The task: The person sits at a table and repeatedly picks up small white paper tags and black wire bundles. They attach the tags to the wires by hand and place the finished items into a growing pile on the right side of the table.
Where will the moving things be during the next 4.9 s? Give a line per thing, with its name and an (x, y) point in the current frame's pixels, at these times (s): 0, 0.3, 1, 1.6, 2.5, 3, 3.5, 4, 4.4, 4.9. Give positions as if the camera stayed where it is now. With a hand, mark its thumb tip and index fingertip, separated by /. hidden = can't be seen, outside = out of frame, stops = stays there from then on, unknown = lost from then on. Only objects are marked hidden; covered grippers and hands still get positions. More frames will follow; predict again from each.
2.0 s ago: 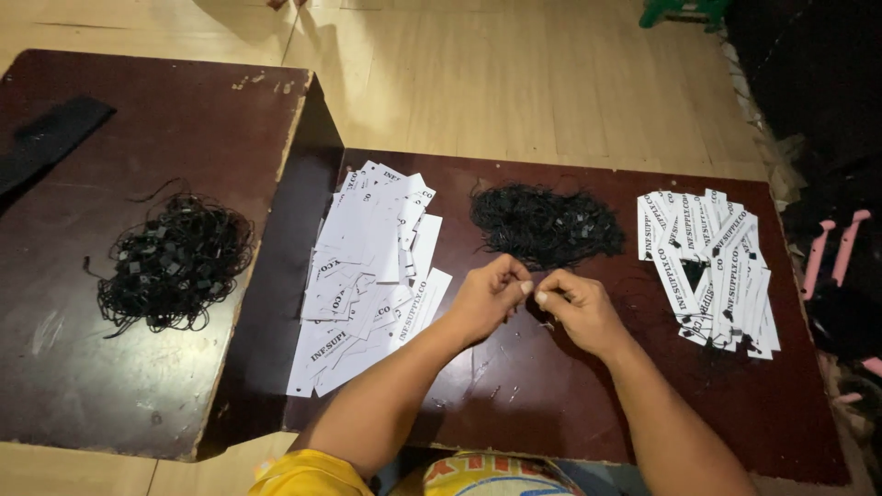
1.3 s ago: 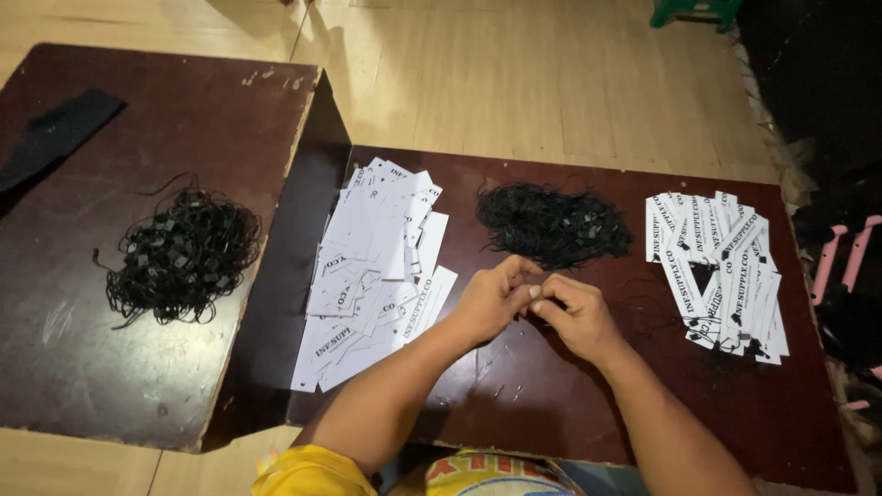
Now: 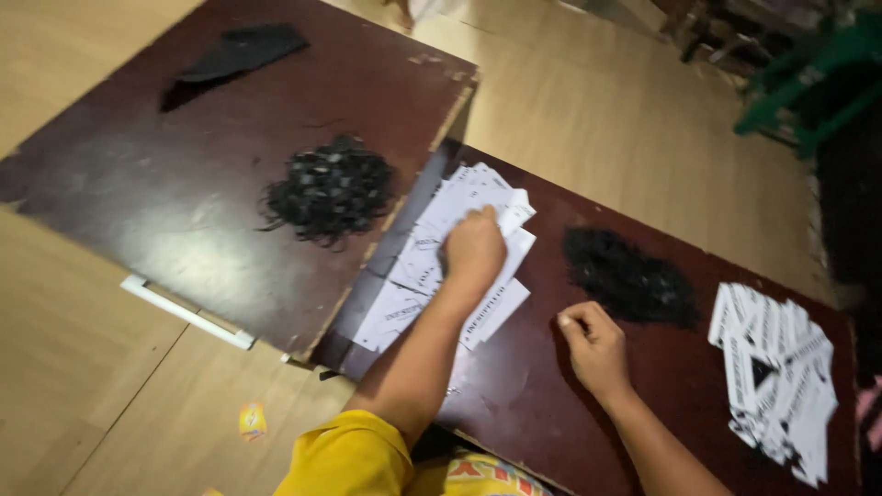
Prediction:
white paper tag: (499, 220) (544, 275) (547, 270) (548, 284) (558, 319) (556, 322) (547, 323) (553, 323) (549, 322) (563, 325)
black string with plastic fastener: (564, 324) (564, 315) (569, 312) (573, 312) (586, 307) stops
left hand: (488, 231)/(487, 225) (545, 276)/(552, 256) (551, 257)/(554, 245) (559, 266)/(567, 256) (582, 301)/(586, 294) (586, 307)/(587, 299) (582, 297)/(581, 300) stops
right hand: (564, 317)/(560, 321) (577, 307)/(571, 307) (580, 308)/(576, 310) (584, 305)/(578, 308) (594, 308)/(588, 309) (590, 307)/(586, 309) (585, 307)/(586, 306) (586, 305)/(586, 307) (582, 310)/(585, 313) (580, 314)/(591, 290)

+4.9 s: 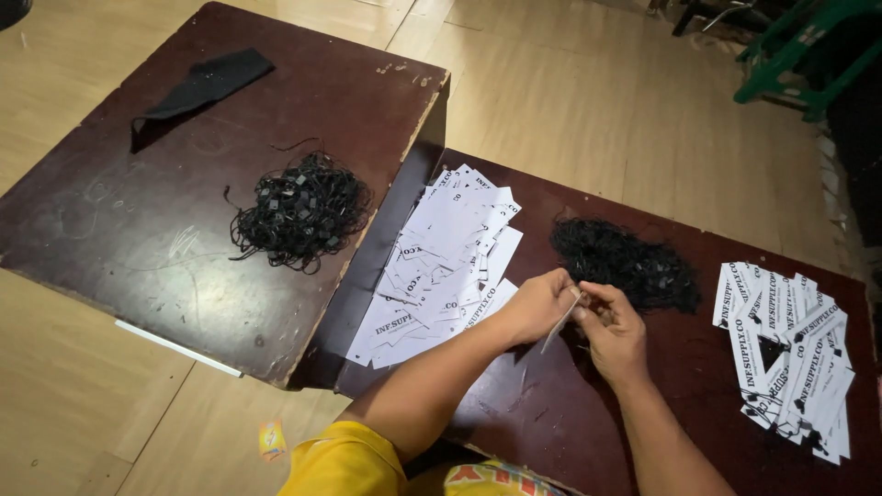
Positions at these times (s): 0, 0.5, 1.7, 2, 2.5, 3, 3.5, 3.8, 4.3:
white paper tag: (560, 322) (586, 285) (662, 252) (666, 252) (694, 284) (771, 344) (832, 381) (818, 368) (818, 368)
black string with plastic fastener: (579, 306) (574, 314) (604, 308) (605, 307) (615, 327) (660, 386) (727, 415) hidden hidden
left hand: (574, 291)/(571, 300) (563, 279)/(570, 285) (570, 326)/(564, 324) (567, 317)/(563, 318) (569, 325)/(562, 324) (602, 397)/(609, 394) (583, 322)/(589, 317) (585, 313)/(591, 306) (596, 331)/(609, 320)
right hand: (576, 309)/(585, 285) (588, 303)/(590, 307) (656, 285)/(659, 288) (658, 282)/(664, 281) (676, 307)/(683, 313) (744, 370)/(748, 373) (812, 411)/(826, 409) (775, 382)/(789, 374) (693, 320)/(686, 311)

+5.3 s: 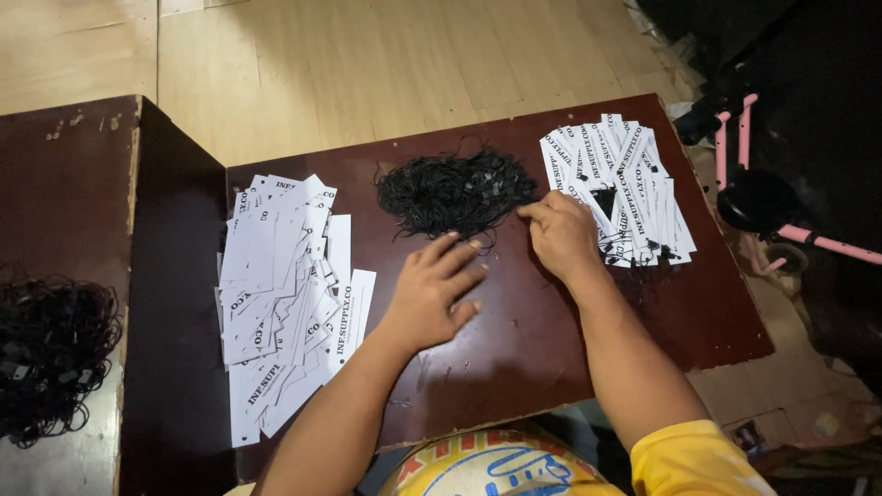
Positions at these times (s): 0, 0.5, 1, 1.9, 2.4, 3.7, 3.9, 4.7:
black string with plastic fastener: hidden (525, 209) (530, 207) (524, 210) (521, 222) (498, 218) (498, 215) (482, 247)
left hand: (482, 303)/(485, 274) (493, 299)/(481, 251) (489, 301)/(476, 256) (487, 293)/(475, 248) (502, 250)/(505, 242) (466, 229)/(462, 229) (455, 223)/(447, 226) (476, 249)/(467, 236)
right hand: (537, 218)/(523, 218) (543, 216)/(526, 213) (546, 214)/(537, 209) (540, 220)/(545, 219) (538, 217)/(531, 211) (539, 212)/(523, 210) (542, 210)/(527, 207) (483, 254)/(477, 235)

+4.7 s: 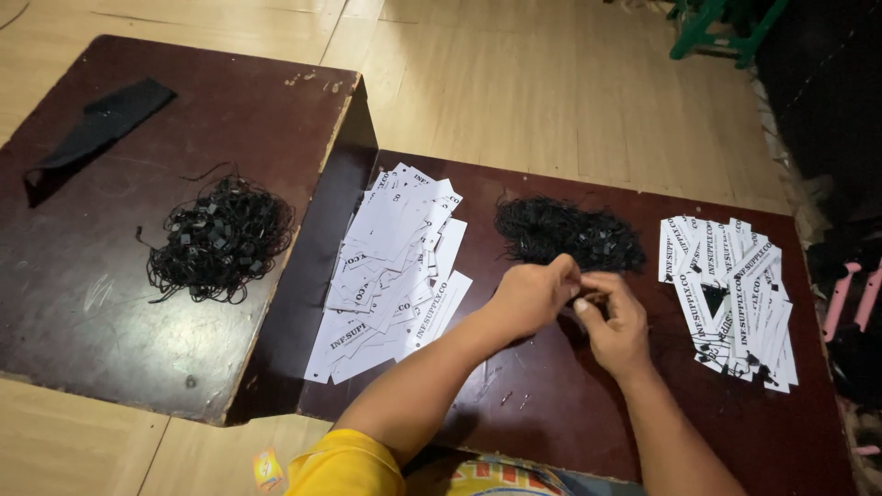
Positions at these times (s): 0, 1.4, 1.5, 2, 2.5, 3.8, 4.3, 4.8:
black string with plastic fastener: (580, 292) (544, 314) (544, 317) (544, 318) (545, 317) (504, 280) (500, 293) (496, 294)
left hand: (573, 292)/(569, 277) (545, 310)/(557, 284) (544, 311)/(557, 282) (543, 310)/(558, 282) (545, 309)/(557, 288) (411, 236)/(397, 230) (399, 238)/(391, 226) (404, 240)/(397, 227)
right hand: (579, 299)/(580, 279) (548, 315)/(547, 316) (547, 314)/(547, 319) (547, 314)/(545, 320) (546, 316)/(547, 322) (508, 279)/(504, 284) (502, 289)/(500, 295) (499, 291)/(498, 296)

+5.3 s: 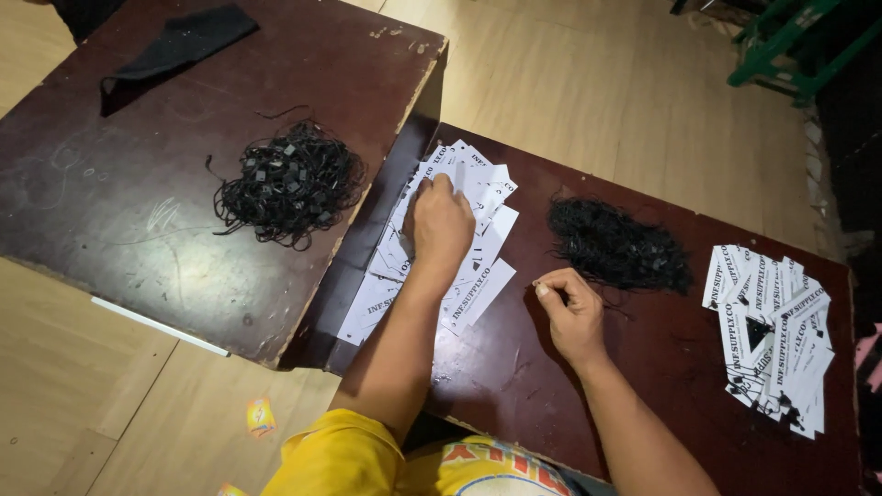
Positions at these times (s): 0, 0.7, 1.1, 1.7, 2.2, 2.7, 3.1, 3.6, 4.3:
white paper tag: (458, 182) (540, 238) (552, 257) (554, 288) (554, 288) (540, 299) (538, 314) (531, 303) (592, 231)
black string with plastic fastener: (537, 289) (559, 286) (577, 280) (589, 280) (586, 279) (571, 283) (571, 295) (573, 305) (568, 284)
left hand: (457, 197)/(451, 197) (523, 246)/(544, 228) (544, 249)/(538, 251) (569, 282)/(581, 264) (570, 287)/(580, 263) (571, 274)/(573, 276) (570, 278)/(572, 286) (561, 279)/(559, 286) (540, 238)/(533, 245)
right hand: (541, 285)/(539, 292) (560, 280)/(559, 282) (585, 269)/(581, 273) (596, 265)/(594, 273) (594, 269)/(592, 275) (577, 276)/(578, 280) (575, 286)/(580, 288) (578, 285)/(581, 284) (612, 263)/(611, 258)

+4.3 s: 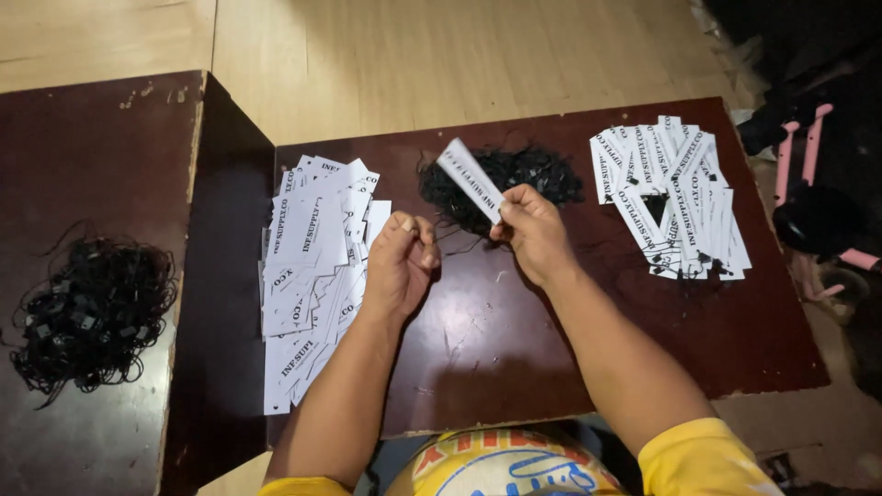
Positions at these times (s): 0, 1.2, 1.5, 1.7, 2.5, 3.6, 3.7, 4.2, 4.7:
white paper tag: (474, 180) (508, 157) (557, 171) (607, 193) (685, 207) (659, 217) stops
black string with plastic fastener: (466, 248) (511, 252) (537, 269) (595, 282) (621, 287) hidden hidden hidden hidden
left hand: (412, 221)/(409, 230) (491, 290)/(490, 287) (522, 320)/(528, 314) (519, 321)/(531, 307) (492, 281)/(499, 264) (487, 267)/(491, 252) (486, 266)/(490, 253) (499, 272)/(498, 249) (508, 256)/(500, 240)
right hand: (501, 206)/(498, 201) (534, 190)/(538, 188) (566, 213)/(574, 208) (615, 237)/(627, 229) (692, 246)/(708, 237) (557, 226)/(559, 215) (557, 225)/(559, 216) (559, 224)/(567, 224) (575, 219)/(578, 221)

